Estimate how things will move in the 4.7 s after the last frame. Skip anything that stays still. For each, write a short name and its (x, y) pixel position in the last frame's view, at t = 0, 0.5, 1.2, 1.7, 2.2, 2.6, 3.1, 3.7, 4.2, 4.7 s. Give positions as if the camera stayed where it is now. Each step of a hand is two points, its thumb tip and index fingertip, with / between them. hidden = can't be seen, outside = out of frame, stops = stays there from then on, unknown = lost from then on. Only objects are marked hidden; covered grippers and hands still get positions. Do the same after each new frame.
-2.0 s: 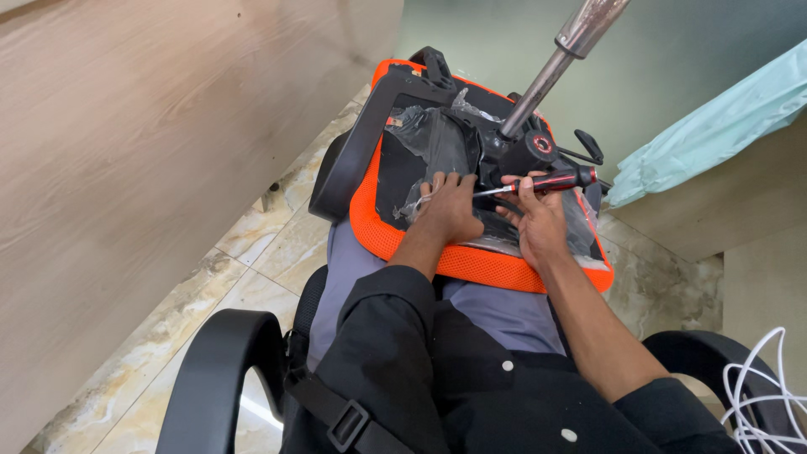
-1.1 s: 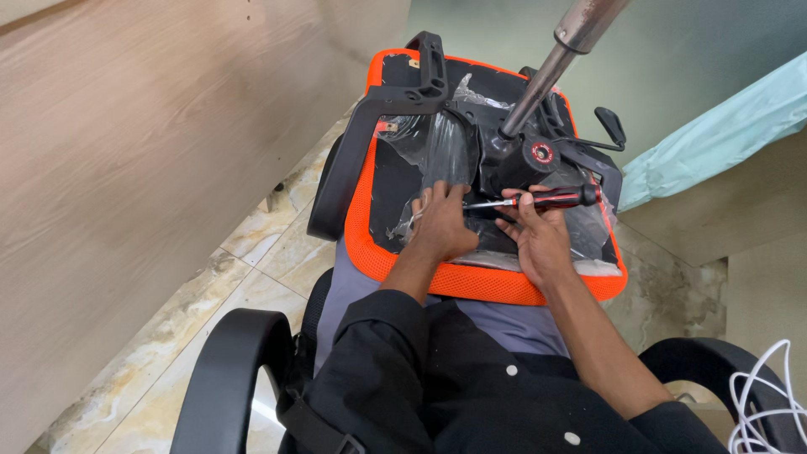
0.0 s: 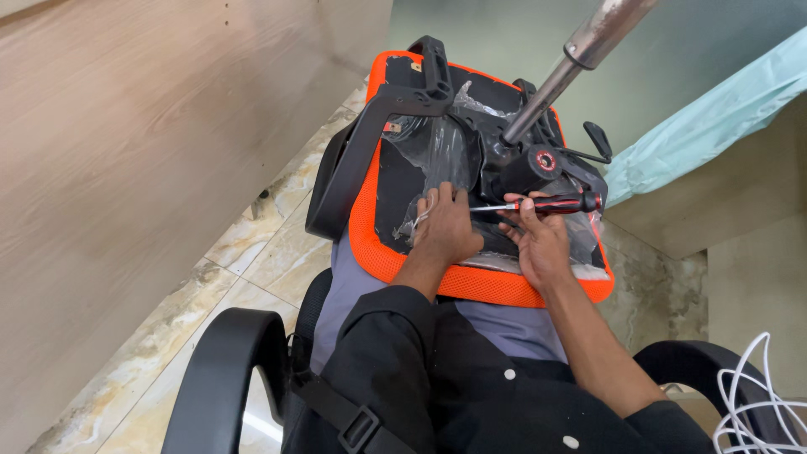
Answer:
left hand: (472, 235)/(463, 200) (479, 218)/(472, 195) (471, 219)/(475, 202) (474, 211)/(480, 202) stops
right hand: (531, 201)/(532, 195) (522, 203)/(530, 200) (511, 200)/(515, 189) (518, 202)/(525, 183) (522, 205)/(533, 184) (522, 199)/(528, 186) (519, 206)/(528, 188) (519, 207)/(527, 190) (523, 205)/(533, 187) (526, 202)/(539, 189)

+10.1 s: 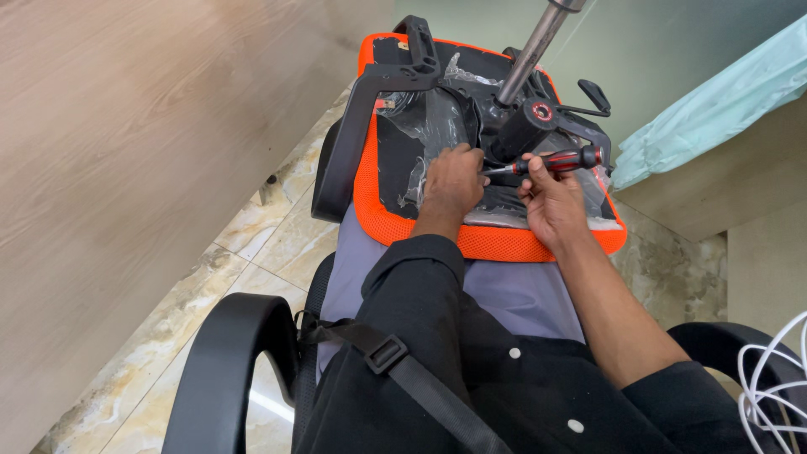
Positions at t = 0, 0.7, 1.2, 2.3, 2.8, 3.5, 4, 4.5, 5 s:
left hand: (485, 181)/(478, 171) (484, 179)/(478, 170) (483, 178)/(479, 171) (488, 177)/(481, 172) (486, 179)/(481, 172) (487, 175)/(482, 170) (409, 186)/(382, 169) (370, 272)/(336, 295) (360, 295)/(344, 318)
right hand: (535, 159)/(544, 153) (535, 167)/(544, 153) (538, 162)/(545, 155) (545, 167)/(553, 155) (539, 160)/(546, 152) (541, 167)/(548, 152) (544, 161)/(538, 163) stops

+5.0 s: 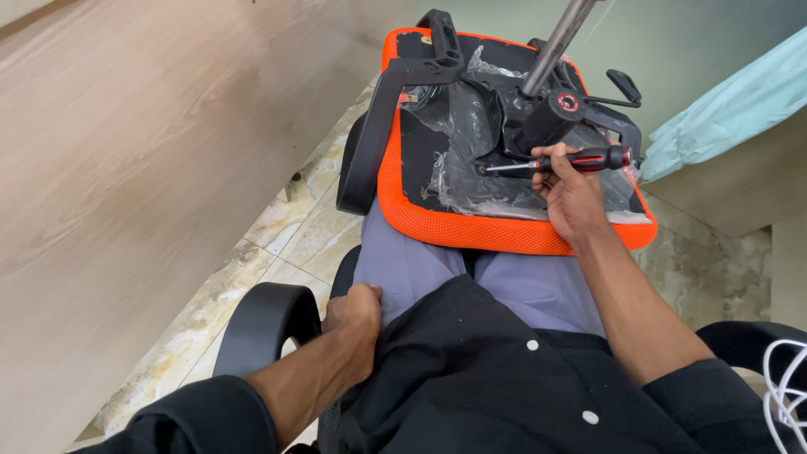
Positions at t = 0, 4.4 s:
right hand: (563, 148)/(550, 153) (540, 171)/(541, 159)

